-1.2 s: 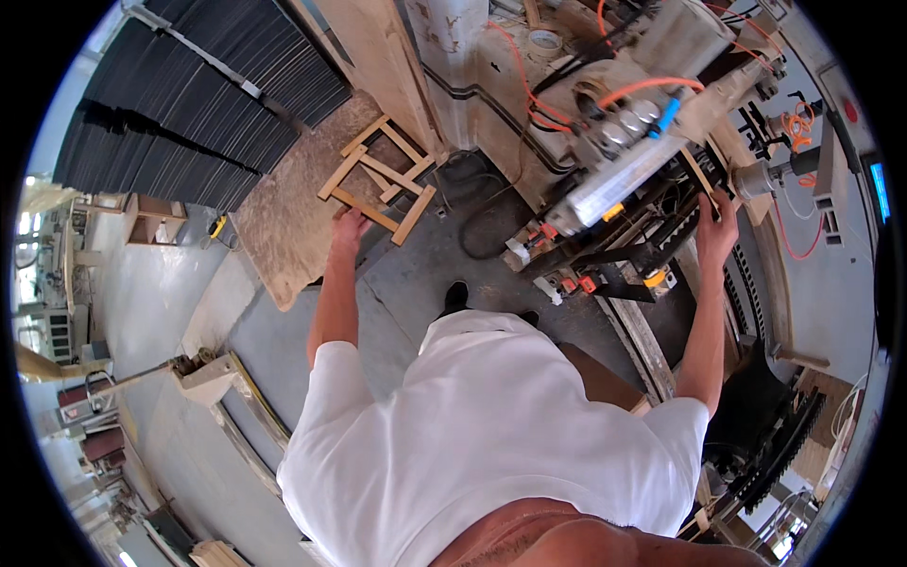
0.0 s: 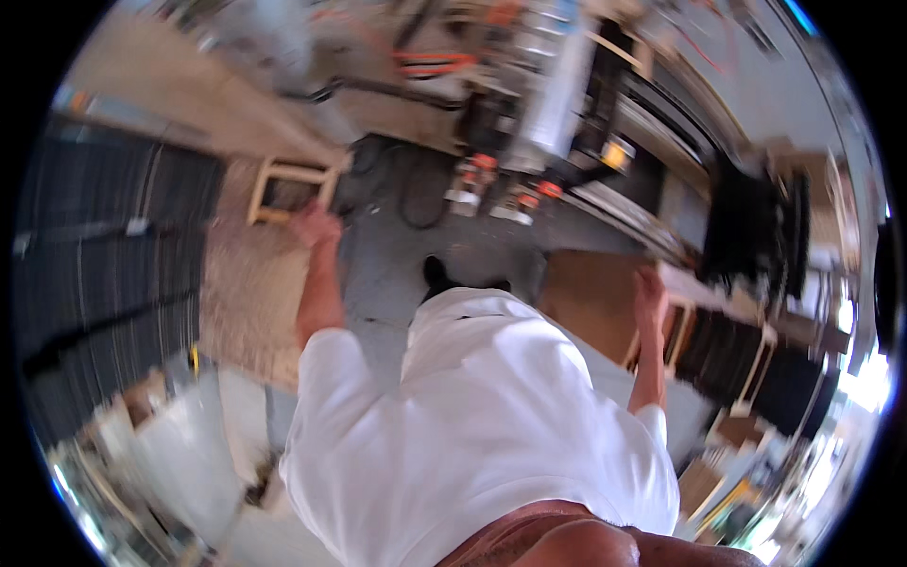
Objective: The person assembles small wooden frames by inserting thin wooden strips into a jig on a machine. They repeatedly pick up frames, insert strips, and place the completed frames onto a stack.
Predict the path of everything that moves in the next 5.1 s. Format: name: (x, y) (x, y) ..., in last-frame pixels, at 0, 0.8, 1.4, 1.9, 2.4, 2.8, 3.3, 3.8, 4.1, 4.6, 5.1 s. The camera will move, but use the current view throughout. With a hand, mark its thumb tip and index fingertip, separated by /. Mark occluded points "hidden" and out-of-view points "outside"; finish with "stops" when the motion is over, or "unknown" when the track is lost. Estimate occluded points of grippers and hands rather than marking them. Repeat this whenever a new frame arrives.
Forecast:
small rectangular wooden frame: (624, 45) (624, 45) (601, 32) (601, 61) (598, 73) (592, 153) (570, 176) (498, 189) (479, 213) (460, 217) (403, 236)
small rectangular wooden frame: hidden (668, 325) (708, 294) (683, 120) (611, 67) (603, 29) stops
left hand: (327, 218)/(316, 211) (545, 183)/(542, 170) (580, 30)/(562, 38) (576, 85)/(575, 81) (572, 100)/(570, 91) (546, 190)/(545, 172) (525, 220)/(522, 201) (467, 236)/(460, 219) (454, 251)/(447, 238) (439, 250)/(434, 241) (386, 269)/(378, 259)
right hand: (637, 272)/(640, 267) (644, 334)/(656, 330) (681, 320)/(691, 315) (660, 157)/(666, 143) (605, 97)/(608, 83) (591, 58)/(590, 45) (588, 47)/(584, 38) (587, 50)/(583, 35) (587, 48)/(581, 36) (588, 48)/(583, 36) (588, 47)/(588, 34)

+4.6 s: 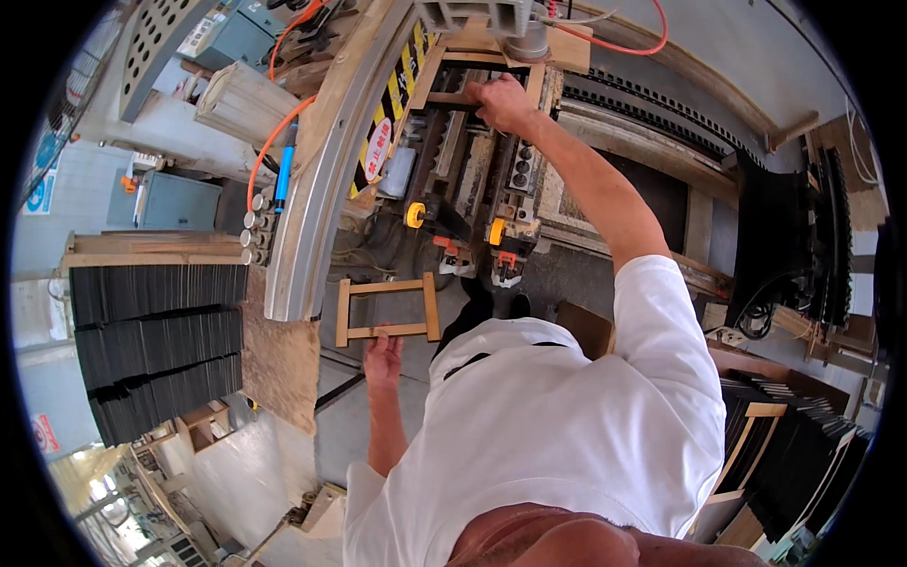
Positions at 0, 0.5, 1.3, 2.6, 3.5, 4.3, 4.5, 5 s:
small rectangular wooden frame: (387, 309) (351, 323) (289, 293) stops
small rectangular wooden frame: (476, 81) (482, 83) (477, 103) (477, 103) (489, 86) (469, 141) (470, 138) (467, 169)
small rectangular wooden frame: (607, 400) (607, 400) (607, 400) (625, 401) (648, 339) (476, 128) (478, 124) (480, 102)
left hand: (381, 334)/(381, 325) (345, 347)/(344, 338) (286, 311)/(288, 307) (333, 284)/(315, 271) (478, 86)/(478, 97) (482, 163)/(486, 145) (481, 157)/(484, 141) (471, 191)/(469, 176)
right hand: (487, 110)/(478, 98) (488, 109)/(484, 93) (462, 341)/(463, 326) (604, 408)/(622, 408) (623, 380)/(637, 370) (497, 166)/(493, 144) (497, 164)/(491, 140) (492, 133)/(486, 117)

